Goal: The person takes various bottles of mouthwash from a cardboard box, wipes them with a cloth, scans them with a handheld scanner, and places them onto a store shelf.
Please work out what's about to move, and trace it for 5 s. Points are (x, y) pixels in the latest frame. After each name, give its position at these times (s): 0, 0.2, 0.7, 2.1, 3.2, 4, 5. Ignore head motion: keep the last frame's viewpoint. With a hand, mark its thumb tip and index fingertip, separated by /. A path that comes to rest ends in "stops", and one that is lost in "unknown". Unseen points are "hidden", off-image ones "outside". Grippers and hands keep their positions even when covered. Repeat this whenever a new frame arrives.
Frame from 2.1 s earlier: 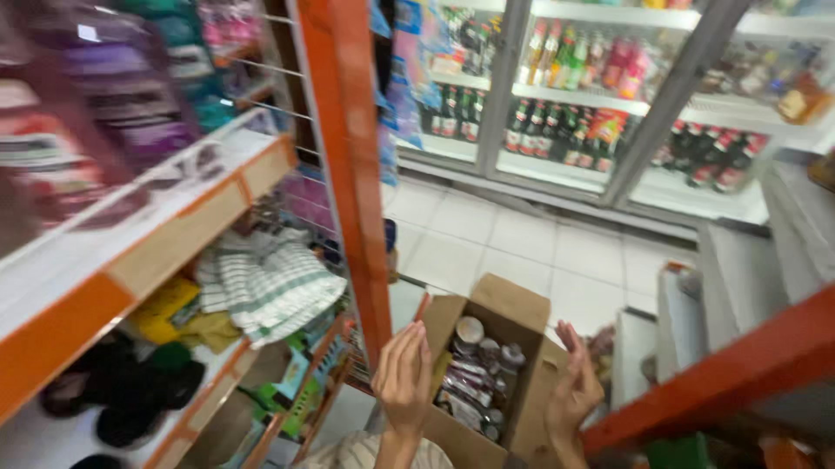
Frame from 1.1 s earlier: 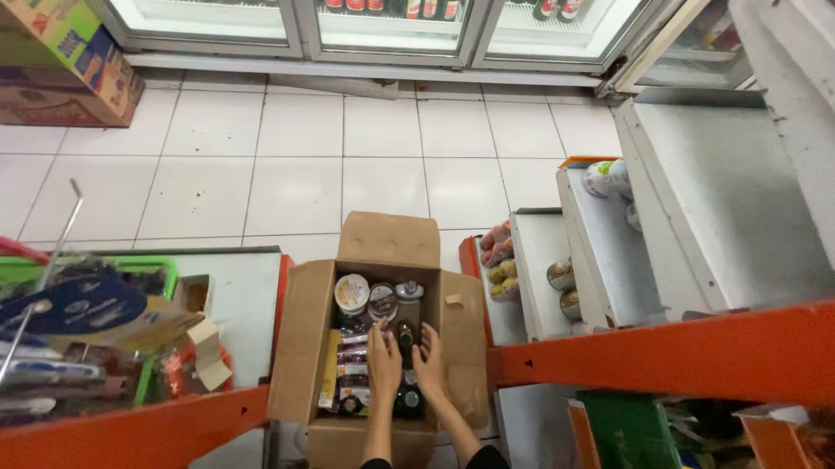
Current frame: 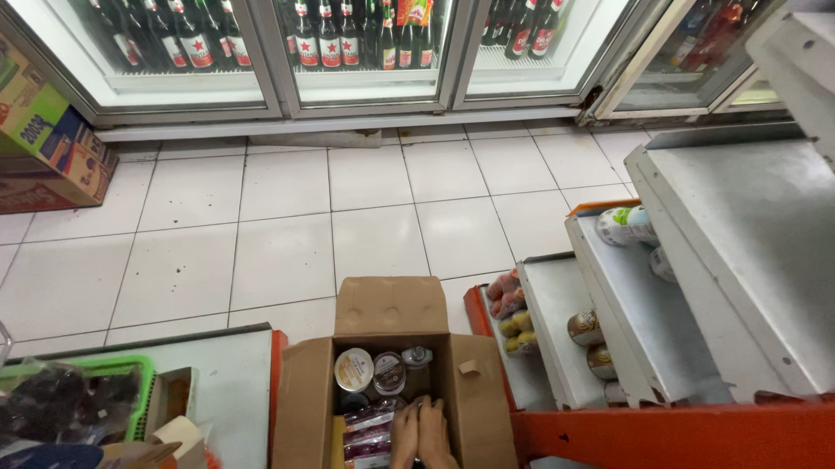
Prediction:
amber Listerine mouthwash bottle: (419, 408) (418, 403) (440, 420) hidden hidden hidden hidden
left hand: (418, 391)/(429, 381) (413, 386)/(418, 384) (441, 415)/(433, 379) unknown
right hand: (415, 404)/(418, 396) (412, 407)/(418, 392) (462, 417)/(460, 386) unknown

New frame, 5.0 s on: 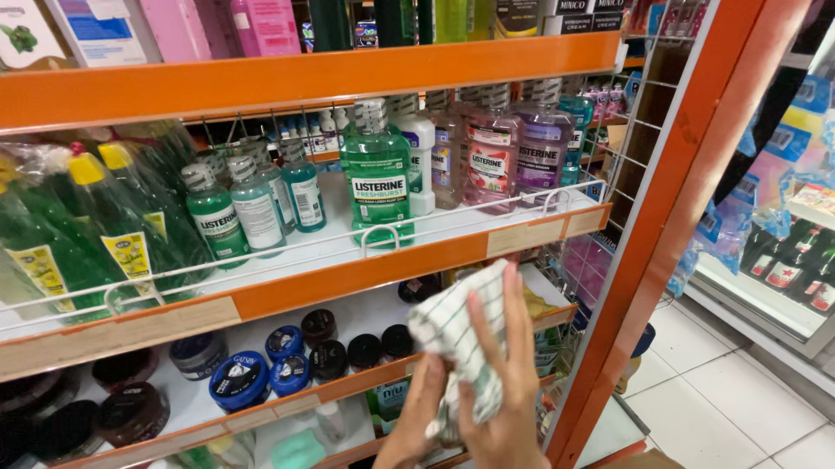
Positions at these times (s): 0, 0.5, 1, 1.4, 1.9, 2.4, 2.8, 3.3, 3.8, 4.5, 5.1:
amber Listerine mouthwash bottle: (451, 388) (463, 388) (426, 338) (441, 335) (453, 340) (489, 361) (455, 324) (472, 319) (438, 350) (430, 354) (450, 367)
white and green checked cloth: (463, 341) (488, 330) (452, 413) (494, 399) (492, 404) (521, 315) (462, 396) (482, 367) (543, 414) (482, 416) (480, 422)
left hand: (432, 356)/(461, 345) (461, 392)/(459, 342) (376, 339)/(444, 318) (427, 346)/(444, 300) (471, 344)/(473, 312) (483, 351)/(485, 318) (407, 306)/(471, 296) (445, 355)/(464, 331) (372, 322)/(443, 294) (370, 343)/(422, 307) (395, 342)/(460, 326)
right hand: (461, 359)/(481, 297) (474, 337)/(515, 269) (447, 414)/(447, 400) (455, 416)/(493, 364) (489, 392)/(503, 345) (510, 324)/(544, 262) (453, 412)/(452, 375) (465, 390)/(476, 332) (544, 416)/(561, 390) (465, 440)/(463, 419) (460, 429)/(460, 423)

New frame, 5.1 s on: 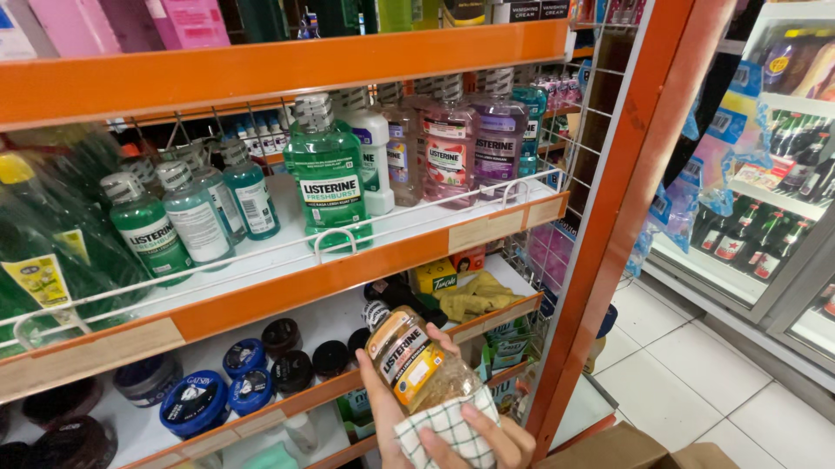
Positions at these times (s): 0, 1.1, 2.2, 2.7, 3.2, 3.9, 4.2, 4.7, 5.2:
amber Listerine mouthwash bottle: (417, 369) (413, 391) (393, 400) (384, 404) (364, 402) (366, 377) (367, 371) (364, 372) (352, 362)
white and green checked cloth: (447, 427) (535, 284) (529, 293) stops
black handheld barcode scanner: (393, 292) (393, 292) (393, 292) (441, 327) (629, 379) (565, 425) (499, 443) (496, 444) (474, 351)
left hand: (359, 347)/(426, 325) (358, 354)/(419, 341) (338, 366)/(405, 352) (324, 381)/(392, 346) (316, 379)/(367, 351) (383, 349)/(364, 312) (389, 347)/(366, 312) (388, 347)/(364, 308) (335, 334)/(350, 309)
right hand: (431, 432)/(429, 427) (491, 281)/(496, 258) (392, 308)/(409, 267) (459, 368)/(455, 309) (614, 422)/(588, 380) (547, 433)/(529, 386) (514, 464)/(506, 418) (515, 467)/(516, 425) (481, 391)/(479, 342)

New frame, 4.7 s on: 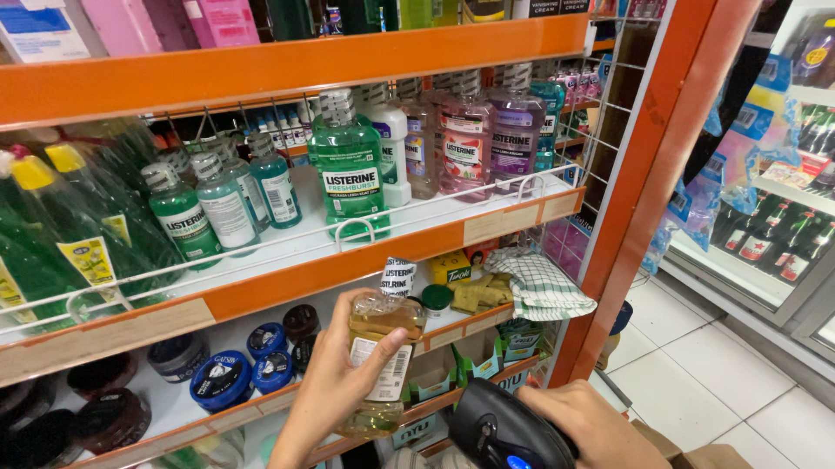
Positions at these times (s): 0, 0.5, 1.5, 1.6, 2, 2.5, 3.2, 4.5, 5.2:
amber Listerine mouthwash bottle: (380, 357) (369, 347) (396, 342) (397, 340) (401, 336) (430, 320) (431, 279) (474, 183) (440, 142)
black handheld barcode scanner: (506, 429) (486, 339) hidden hidden hidden (348, 295) stops
left hand: (403, 333)/(380, 296) (353, 319)/(366, 297) (386, 313)/(391, 287) (388, 313)/(391, 285) (394, 312)/(391, 279) (434, 301)/(408, 262) (456, 309)/(456, 287) (431, 203)/(428, 159) (434, 178)/(400, 142)
right hand: (524, 452)/(526, 413) (492, 379)/(491, 332) (422, 297)/(431, 284) (418, 301)/(429, 287) (440, 293)/(439, 291) (424, 367)/(442, 308) (439, 340)/(462, 281) (480, 207)/(488, 186) (456, 180)/(460, 157)

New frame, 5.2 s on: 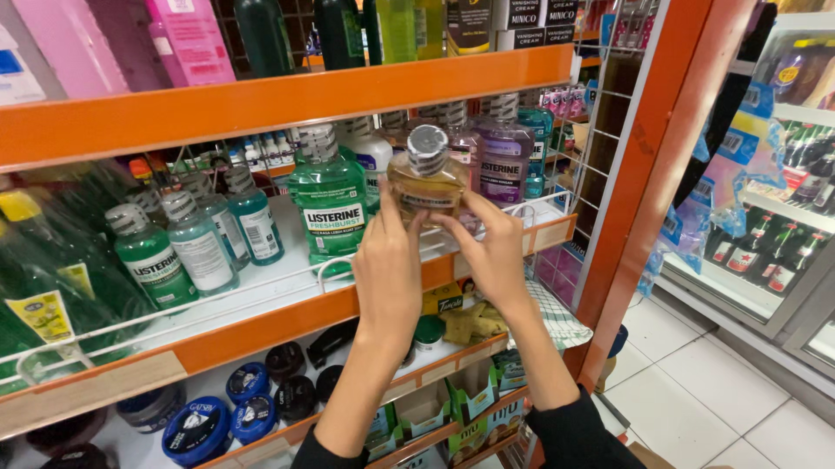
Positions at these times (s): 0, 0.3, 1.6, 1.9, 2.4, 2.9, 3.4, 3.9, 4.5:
left hand: (422, 217)/(385, 180) (424, 212)/(384, 183) (421, 212)/(400, 201) (422, 212)/(405, 217) (428, 213)/(401, 209) (431, 212)/(405, 225) stops
right hand: (444, 218)/(448, 194) (439, 214)/(449, 179) (433, 205)/(441, 186) (431, 205)/(442, 185) (465, 199)/(480, 176) (458, 199)/(477, 180) (462, 201)/(478, 188) (467, 201)/(483, 188) (467, 201)/(484, 189)

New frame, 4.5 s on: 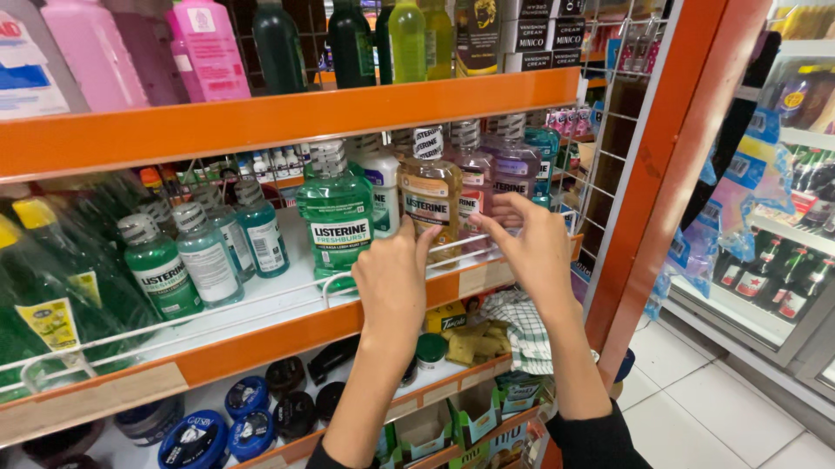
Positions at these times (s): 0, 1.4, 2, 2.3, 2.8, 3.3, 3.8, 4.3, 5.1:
left hand: (436, 227)/(410, 237) (433, 223)/(408, 228) (497, 264)/(472, 233) (653, 364)/(631, 319) outside outside outside outside outside
right hand: (473, 218)/(491, 206) (505, 200)/(528, 180) (641, 266)/(664, 230) (825, 383)/outside outside outside outside outside outside

